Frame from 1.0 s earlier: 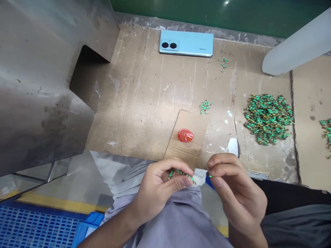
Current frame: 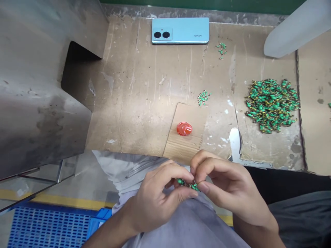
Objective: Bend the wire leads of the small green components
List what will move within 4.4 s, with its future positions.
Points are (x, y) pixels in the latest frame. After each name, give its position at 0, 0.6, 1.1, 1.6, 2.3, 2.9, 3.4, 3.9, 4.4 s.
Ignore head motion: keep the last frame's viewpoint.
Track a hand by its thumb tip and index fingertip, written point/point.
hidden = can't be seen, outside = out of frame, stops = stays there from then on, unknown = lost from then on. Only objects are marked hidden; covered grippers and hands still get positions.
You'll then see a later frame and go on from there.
bunch of small green components: (182, 182) (182, 186) (181, 186) (175, 181) hidden hidden hidden hidden hidden
small green component: (194, 187) (193, 189) (193, 191) (191, 188) (189, 189) (189, 190) (186, 195) (182, 203) (187, 207)
left hand: (201, 194)/(195, 184) (202, 198)/(194, 193) (199, 198)/(191, 194) (197, 194)/(190, 190) (197, 196)/(186, 192) (201, 202)/(186, 195) (195, 200)/(183, 199) (193, 209)/(177, 205) (201, 224)/(180, 207)
right hand: (192, 181)/(197, 189) (192, 185)/(197, 193) (189, 184)/(197, 194) (193, 189)/(191, 192) (192, 197)/(193, 197) (191, 194)/(188, 195) (188, 199)/(187, 203) (189, 209)/(180, 218) (195, 215)/(190, 216)

